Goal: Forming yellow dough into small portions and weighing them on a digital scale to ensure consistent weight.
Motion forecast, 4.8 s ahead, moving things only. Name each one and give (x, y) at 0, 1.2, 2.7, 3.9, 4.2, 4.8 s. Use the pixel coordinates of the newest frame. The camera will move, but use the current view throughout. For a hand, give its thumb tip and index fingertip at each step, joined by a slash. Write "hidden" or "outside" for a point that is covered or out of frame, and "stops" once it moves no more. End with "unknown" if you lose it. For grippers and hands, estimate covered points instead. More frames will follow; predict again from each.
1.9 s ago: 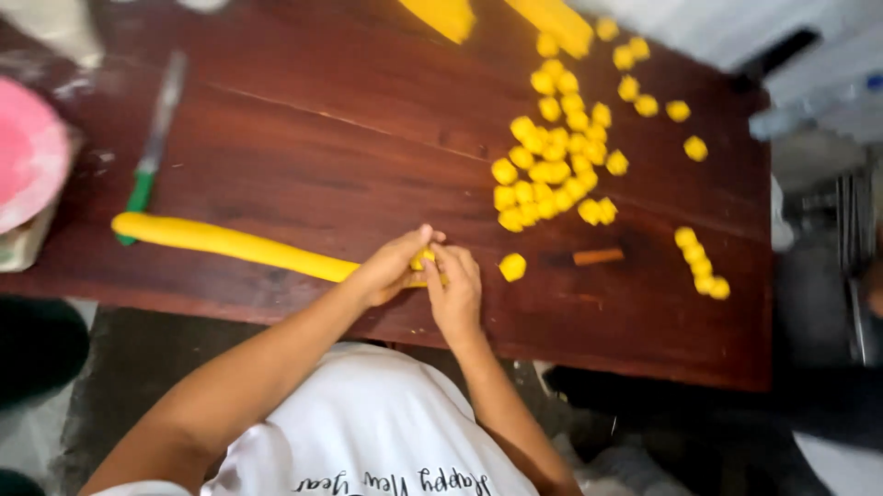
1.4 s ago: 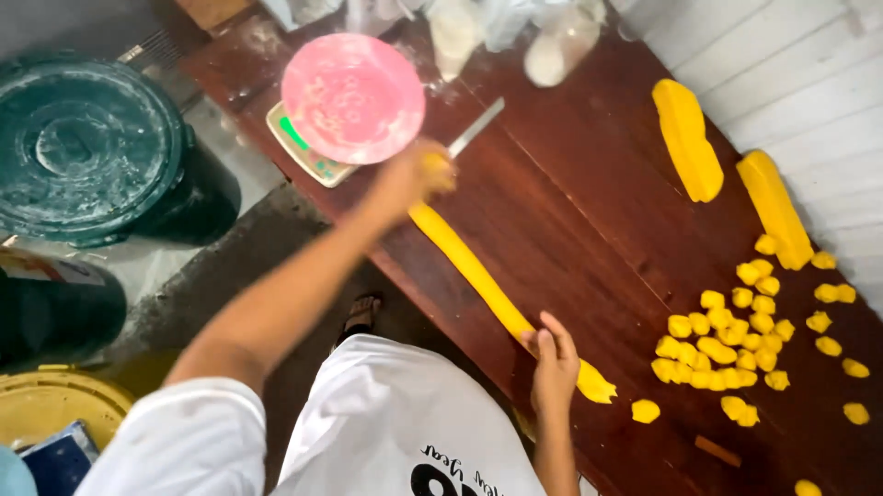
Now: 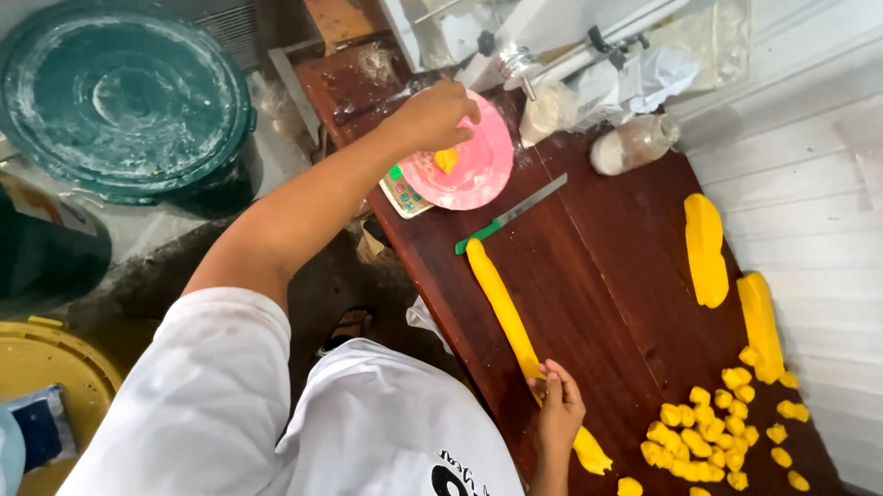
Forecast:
long yellow dough rope: (521, 344) (573, 374) (531, 351) (525, 340) (561, 353) (532, 342)
left hand: (464, 136)/(471, 124) (594, 452)/(625, 431) (578, 476)/(625, 450) (644, 439)/(647, 412) (633, 448)/(680, 407) (633, 451)/(603, 431)
right hand: (555, 376)/(549, 364) outside (588, 483)/(608, 470) (691, 483)/(684, 472) (647, 449)/(664, 430) (632, 438)/(619, 446)

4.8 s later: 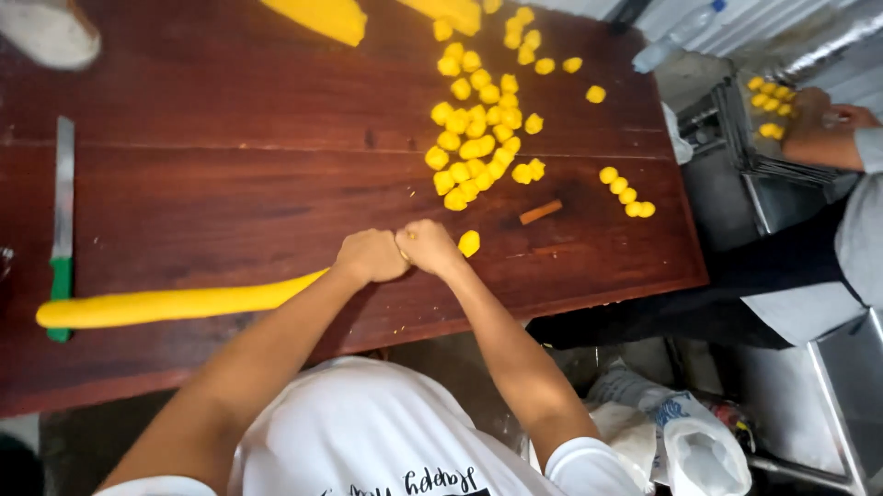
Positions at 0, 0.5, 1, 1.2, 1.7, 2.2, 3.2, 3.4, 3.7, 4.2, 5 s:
long yellow dough rope: (228, 299) (201, 302) (219, 296) (219, 297) (194, 308) (213, 296) (199, 295) (201, 297) (203, 295) (181, 305) (261, 201)
left hand: (403, 246)/(386, 253) (370, 260)/(363, 177) (373, 228)/(368, 251) (382, 250)/(366, 260) (353, 275)/(352, 192) (364, 238)/(356, 256) (345, 260)/(334, 246) (342, 240)/(338, 248) (350, 260)/(337, 262) (316, 277)/(314, 201) (218, 245)/(210, 197)
right hand: (398, 234)/(405, 248) (367, 229)/(381, 193) (364, 226)/(372, 228) (381, 243)/(385, 253) (355, 235)/(367, 209) (349, 229)/(358, 233) (327, 242)/(322, 224) (321, 231)/(327, 233) (350, 250)/(354, 258) (310, 257)/(315, 202) (391, 187)/(385, 150)

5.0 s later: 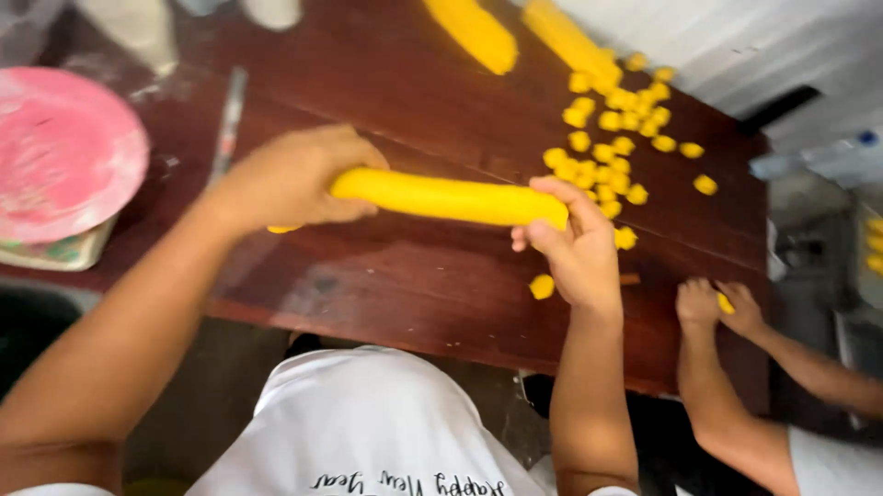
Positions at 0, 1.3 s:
long yellow dough rope: (414, 194) (418, 245)
left hand: (366, 220)/(374, 176) (529, 272)/(512, 251)
right hand: (531, 221)/(533, 186) (527, 296)/(532, 304)

